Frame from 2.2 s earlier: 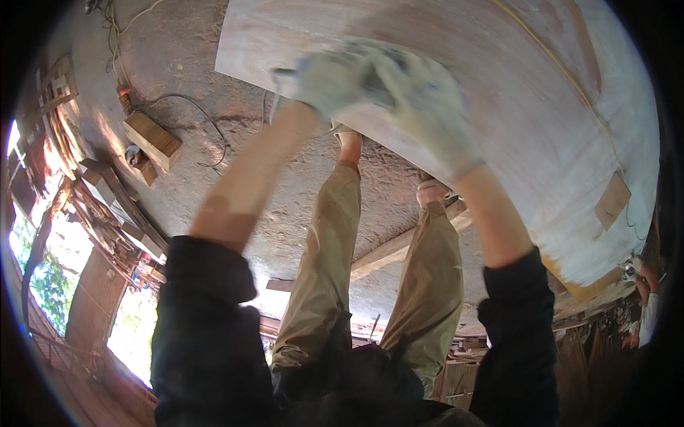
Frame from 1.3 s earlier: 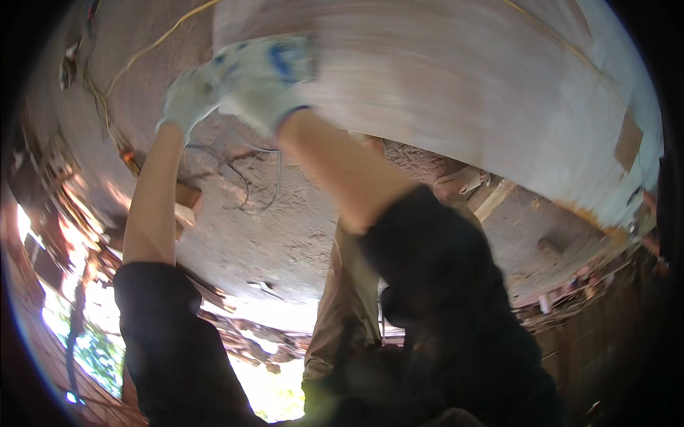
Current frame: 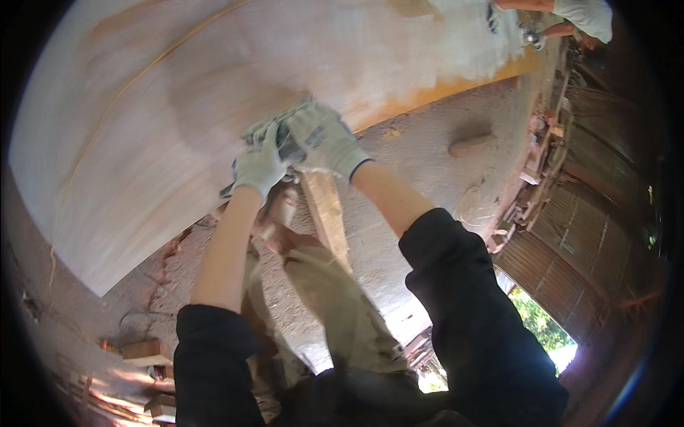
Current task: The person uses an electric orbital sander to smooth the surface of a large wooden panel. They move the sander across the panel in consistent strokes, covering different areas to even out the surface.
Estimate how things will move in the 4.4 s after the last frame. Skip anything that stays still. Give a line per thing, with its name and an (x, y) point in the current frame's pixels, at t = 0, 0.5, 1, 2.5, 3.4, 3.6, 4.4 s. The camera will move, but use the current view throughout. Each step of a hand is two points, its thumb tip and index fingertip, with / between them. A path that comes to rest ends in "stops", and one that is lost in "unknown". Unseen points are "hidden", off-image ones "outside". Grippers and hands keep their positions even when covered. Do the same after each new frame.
electric orbital sander: (282, 137) (200, 194) (408, 96) (446, 94) (277, 127) (358, 70) (252, 51)
left hand: (283, 160)/(271, 125) (189, 227)/(176, 214) (407, 117)/(387, 90) (445, 101)/(443, 85) (260, 164)/(245, 146) (347, 82)/(331, 76) (232, 65)/(228, 58)
right hand: (292, 159)/(292, 128) (192, 218)/(183, 205) (415, 113)/(409, 92) (449, 112)/(450, 88) (280, 150)/(266, 140) (362, 80)/(354, 57) (265, 55)/(257, 38)

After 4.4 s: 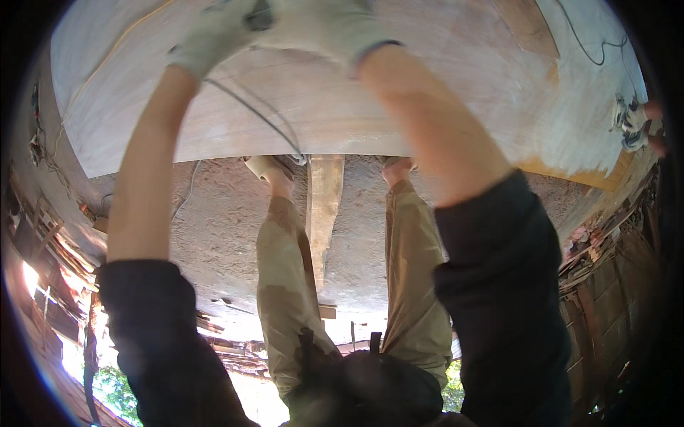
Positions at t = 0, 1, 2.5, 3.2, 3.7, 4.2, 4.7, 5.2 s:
electric orbital sander: (265, 15) (537, 47) (529, 103) (241, 136) (447, 156) (411, 150) (327, 123) (543, 155)
left hand: (247, 24)/(246, 14) (521, 43)/(519, 34) (514, 107)/(514, 98) (211, 164)/(201, 158) (426, 164)/(435, 141) (391, 169)/(391, 146) (267, 151)/(264, 131) (508, 159)/(513, 135)
right hand: (260, 29)/(264, 2) (531, 57)/(542, 31) (526, 117)/(542, 96) (212, 170)/(212, 152) (438, 183)/(454, 156) (404, 179)/(417, 150) (316, 168)/(319, 144) (560, 162)/(564, 167)

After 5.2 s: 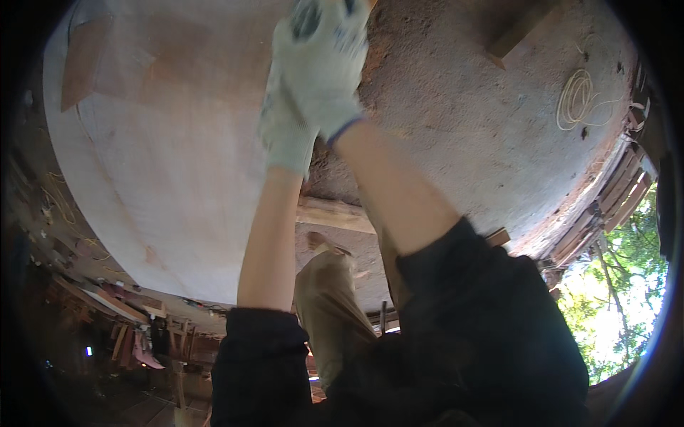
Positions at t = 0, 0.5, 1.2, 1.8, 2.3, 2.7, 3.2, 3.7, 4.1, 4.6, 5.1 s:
electric orbital sander: (305, 32) (320, 14) (339, 64) outside (301, 122) outside outside (192, 91) (105, 41) (272, 116) (103, 102)
left hand: (312, 96)/(282, 74) (334, 63)/(299, 28) (354, 117)/(304, 84) outside (311, 173)/(278, 148) outside (370, 13)/outside (249, 97)/(211, 110) (128, 18)/(116, 47) (337, 118)/(302, 127) (114, 102)/(114, 113)
right hand: (288, 24)/outside outside (331, 53)/(385, 41) outside (278, 135)/(326, 111) outside outside (168, 110)/(167, 69) (76, 59)/(77, 49) (255, 141)/(232, 92) (84, 110)/(80, 91)

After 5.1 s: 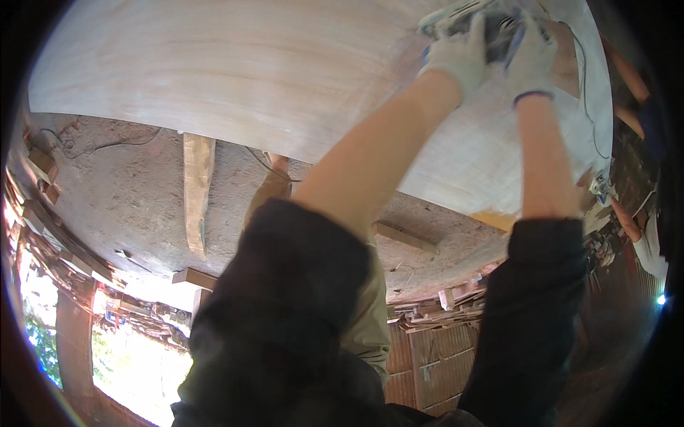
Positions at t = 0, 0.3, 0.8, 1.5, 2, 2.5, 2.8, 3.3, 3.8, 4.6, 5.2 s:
electric orbital sander: (486, 32) (411, 60) (224, 59) (460, 113) (293, 122) (393, 145) (475, 199) (506, 220) (441, 212) (509, 227) (456, 218)
left hand: (483, 67)/(461, 18) (406, 97)/(398, 43) (191, 88)/(200, 79) (443, 146)/(450, 101) (247, 154)/(244, 128) (323, 148)/(337, 122) (452, 209)/(468, 183) (496, 232)/(506, 209) (409, 221)/(427, 193) (499, 235)/(510, 216) (422, 228)/(443, 203)
right hand: (507, 15)/(517, 16) (444, 34)/(464, 40) (178, 58)/(200, 25) (487, 111)/(501, 106) (265, 127)/(309, 105) (422, 162)/(434, 159) (487, 205)/(490, 204) (523, 226)/(519, 224) (459, 219)/(454, 228) (522, 233)/(518, 232) (472, 225)/(468, 229)

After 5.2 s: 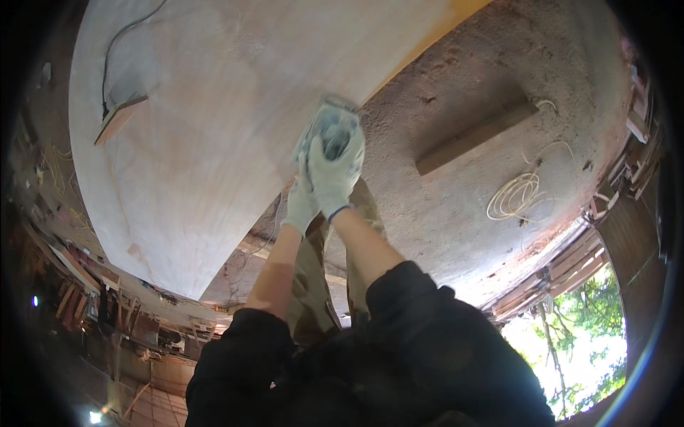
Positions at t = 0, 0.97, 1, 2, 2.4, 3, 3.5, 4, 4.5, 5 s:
electric orbital sander: (329, 135) (349, 134) (339, 142) outside outside (206, 130) outside (230, 150) (204, 198) (306, 81)
left hand: (330, 182)/(301, 149) (360, 170)/(335, 132) (349, 178)/(326, 141) outside (365, 18)/outside (212, 131)/(197, 131) outside (273, 147)/(243, 153) (207, 180)/(197, 176) (313, 99)/(282, 77)
right hand: (315, 137)/(356, 121) (364, 114)/(390, 109) (350, 123)/(375, 117) outside outside (163, 146)/(160, 119) outside (202, 173)/(199, 137) (183, 213)/(168, 204) (341, 68)/(294, 77)

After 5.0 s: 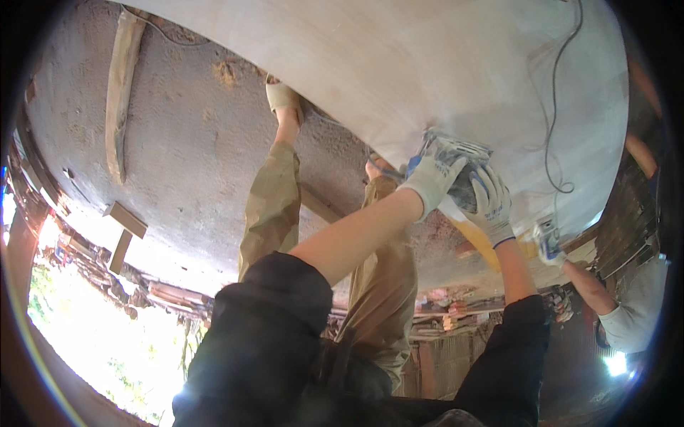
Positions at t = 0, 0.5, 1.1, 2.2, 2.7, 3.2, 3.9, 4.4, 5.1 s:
electric orbital sander: (455, 171) (207, 5) (315, 98) (148, 26) (337, 99) outside outside (500, 50) hidden
left hand: (439, 172)/(462, 148) outside (358, 100)/(306, 83) (137, 15)/(144, 15) (373, 130)/(346, 103) outside outside (525, 88)/(513, 60) unknown
right hand: (457, 196)/(468, 172) (216, 4)/outside (328, 137)/(334, 102) (141, 31)/(146, 13) (342, 138)/(345, 115) outside outside (492, 79)/(506, 69) unknown

